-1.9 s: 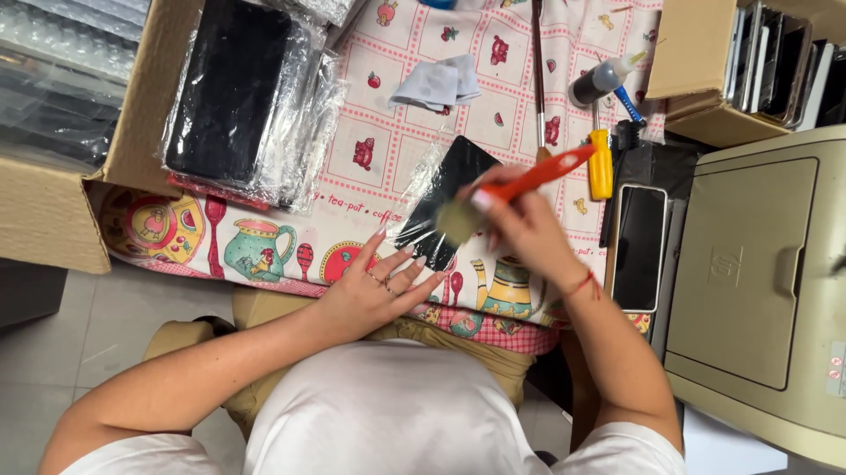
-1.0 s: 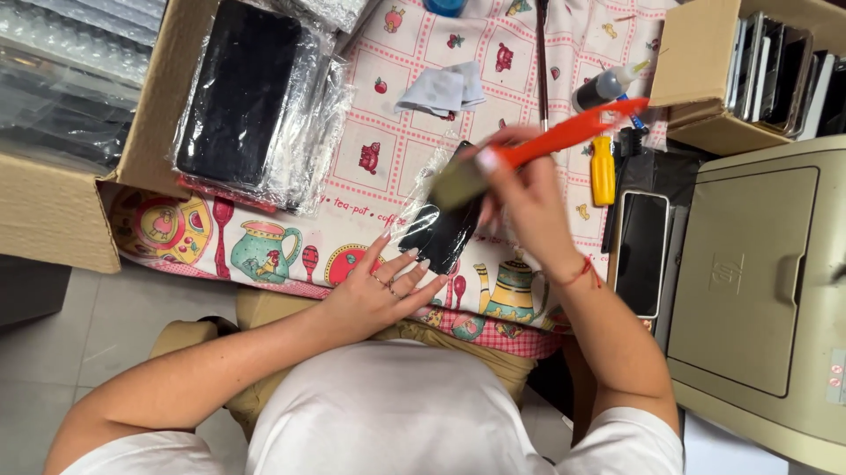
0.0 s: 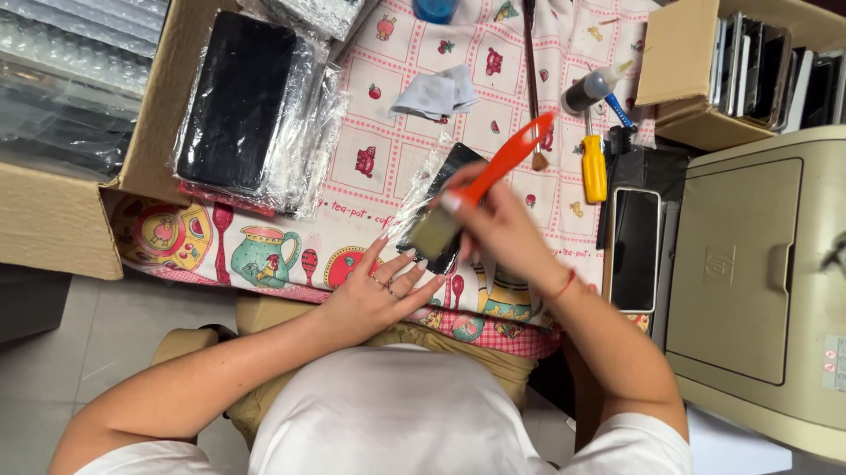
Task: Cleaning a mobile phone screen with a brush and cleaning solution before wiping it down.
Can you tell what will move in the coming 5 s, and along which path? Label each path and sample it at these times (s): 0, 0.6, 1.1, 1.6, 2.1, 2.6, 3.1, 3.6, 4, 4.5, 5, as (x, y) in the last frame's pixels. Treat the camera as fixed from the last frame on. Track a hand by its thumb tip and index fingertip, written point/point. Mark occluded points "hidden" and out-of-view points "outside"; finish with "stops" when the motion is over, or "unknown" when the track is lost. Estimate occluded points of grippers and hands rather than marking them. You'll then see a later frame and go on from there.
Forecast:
orange-handled paintbrush: (478, 187) (560, 152) (531, 165) (466, 209) (504, 151) (486, 138) (439, 181) (486, 99) (521, 126) (505, 122) (505, 122)
right hand: (447, 198)/(447, 184) (524, 145)/(529, 130) (498, 167)/(497, 151) (437, 224)/(434, 211) (475, 147)/(480, 131) (464, 147)/(464, 136) (417, 194)/(418, 186) (471, 100)/(475, 90) (508, 144)/(520, 116) (467, 186)/(480, 159) (479, 182)/(484, 161)

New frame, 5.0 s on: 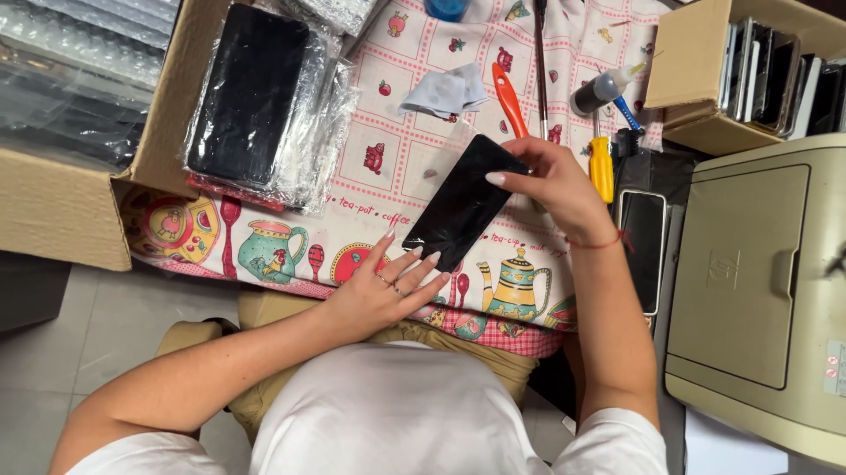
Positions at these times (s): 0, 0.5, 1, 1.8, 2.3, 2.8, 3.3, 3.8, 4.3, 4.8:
black phone screen in plastic sleeve: (465, 203) (462, 203) (395, 107) (269, 113) stops
cracked black phone screen: hidden hidden hidden hidden hidden outside outside (477, 238) (488, 202) (476, 199)
clear plastic bag: hidden hidden hidden hidden hidden outside outside (492, 214) (518, 176) (521, 166)
left hand: (435, 303)/(445, 279) (435, 305)/(446, 277) (427, 305)/(442, 287) (412, 299)/(428, 295) (424, 308)/(426, 292) (414, 301)/(427, 291) (414, 303)/(428, 293) (442, 268)/(415, 182) (463, 219)/(460, 206) (465, 218)/(464, 205)
right hand: (488, 181)/(493, 160) (494, 183)/(488, 181) (428, 87)/(434, 85) outside outside outside outside (584, 187)/(573, 172) (542, 220)/(546, 156) (483, 209)/(493, 214)

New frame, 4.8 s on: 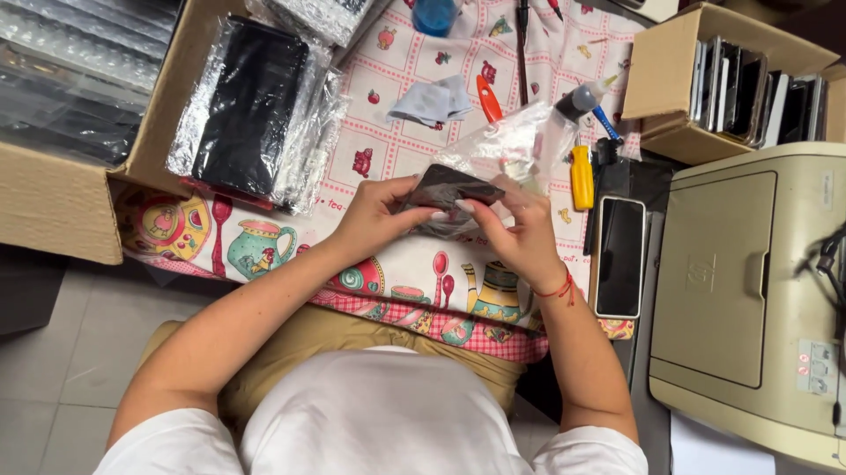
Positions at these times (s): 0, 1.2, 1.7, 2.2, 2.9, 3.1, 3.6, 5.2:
cracked black phone screen: (453, 193) (455, 193) (460, 203) (459, 204) (463, 212) (464, 216) (467, 213) hidden
clear plastic bag: (496, 161) (481, 180) (496, 165) (506, 167) (500, 189) (503, 192) (507, 189) (509, 151)
left hand: (444, 212)/(443, 199) (442, 214)/(437, 203) (447, 225)/(434, 218) (446, 222)/(443, 213) (449, 228)/(449, 220) (450, 231)/(446, 225) (450, 230)/(457, 206) (415, 196)/(440, 166)
right hand: (459, 200)/(469, 206) (556, 147)/(541, 145) (561, 137)/(576, 144) (602, 143)/(630, 121) (581, 184)/(556, 172) (553, 204)/(527, 199) (539, 209)/(514, 198) unknown

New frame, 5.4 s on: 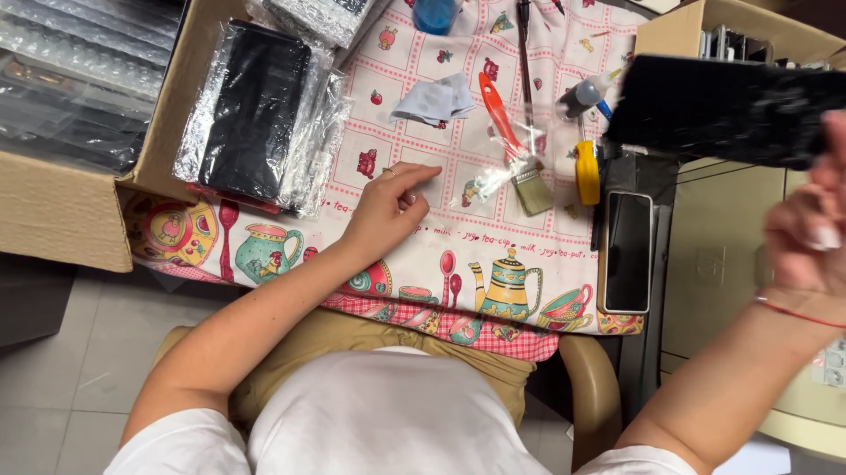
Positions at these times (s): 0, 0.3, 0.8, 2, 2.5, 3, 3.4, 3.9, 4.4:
cracked black phone screen: (727, 112) (538, 158) (443, 231) (437, 228) (439, 223) (446, 232) (442, 227) (467, 215) (462, 186)
clear plastic bag: (482, 174) (451, 185) (433, 173) stops
spray bottle of blue cleaner: (434, 15) (434, 15) (434, 15) outside (508, 16) (629, 245) (599, 289) (623, 303) (626, 302)
left hand: (418, 200)/(438, 171) (416, 229)/(423, 189) (375, 258)/(389, 227) (437, 301)/(420, 232) (436, 288)/(423, 226) (439, 209)/(426, 192) (436, 202)/(432, 207) (453, 190)/(449, 193) (432, 162)/(440, 167)
right hand: (820, 170)/(805, 121) (627, 167)/(611, 138) (490, 189)/(482, 186) outside outside (633, 215)/(662, 172) (595, 262)/(602, 232) (628, 275)/(629, 229) (637, 273)/(636, 226)

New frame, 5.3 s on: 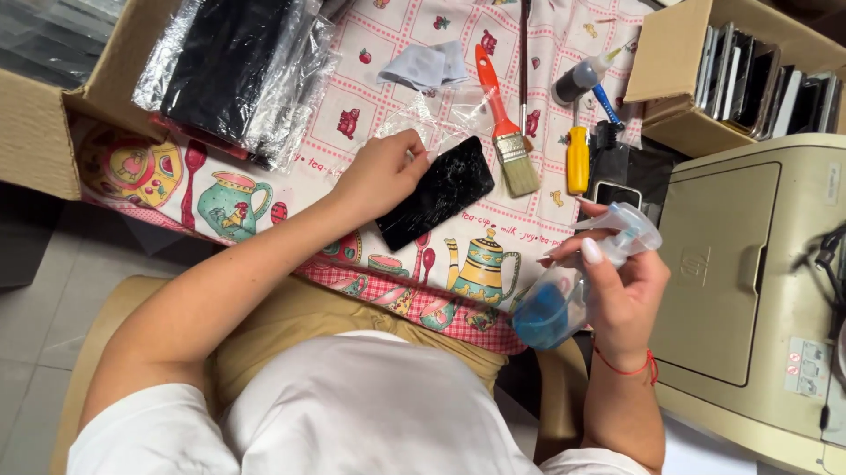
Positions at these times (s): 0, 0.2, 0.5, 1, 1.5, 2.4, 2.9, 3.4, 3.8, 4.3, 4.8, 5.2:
spray bottle of blue cleaner: (582, 280) (548, 283) (505, 280) (473, 249) (473, 243) (493, 54) hidden hidden hidden hidden hidden hidden
left hand: (425, 156)/(417, 165) (429, 161)/(404, 166) (397, 213)/(390, 167) (386, 237)/(373, 180) (387, 234)/(373, 179) (385, 229)/(375, 189) (374, 220)/(371, 179) (351, 251)/(350, 183) (367, 289)/(370, 239) (356, 282)/(366, 255) (322, 287)/(317, 240) (335, 259)/(334, 232)
right hand: (588, 244)/(582, 220) (549, 235)/(541, 207) (493, 225)/(486, 237) (432, 217)/(449, 228) (441, 221)/(457, 229) (509, 1)/outside unknown

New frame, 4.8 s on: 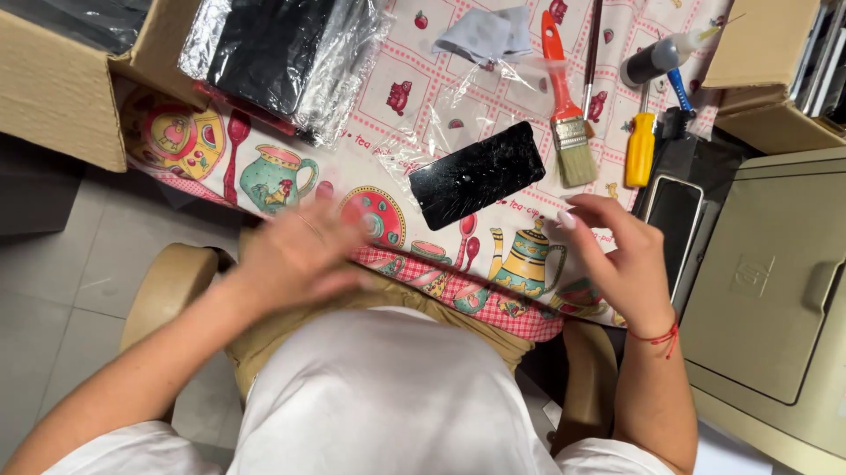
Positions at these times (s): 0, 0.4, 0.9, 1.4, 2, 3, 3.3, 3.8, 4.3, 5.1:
small grey wiping cloth: (506, 32) (506, 32) (506, 32) (506, 32) (506, 32) (517, 40) (554, 8) (571, 147) (625, 152) (525, 178)
left hand: (367, 281)/(365, 233) (382, 254)/(382, 226) (434, 297)/(439, 283) (414, 260)/(403, 277) (418, 227)/(422, 198) (439, 235)/(440, 195) (439, 236)/(439, 197) (438, 232)/(441, 196) (438, 234)/(449, 185) (451, 247)/(449, 168)
right hand: (570, 220)/(569, 200) (571, 221)/(568, 204) (575, 229)/(572, 213) (615, 213)/(605, 211) (607, 146)/(613, 125) (516, 21)/(533, 19) outside (574, 134)/(594, 127) (631, 144)/(645, 147) (535, 182)/(543, 165)

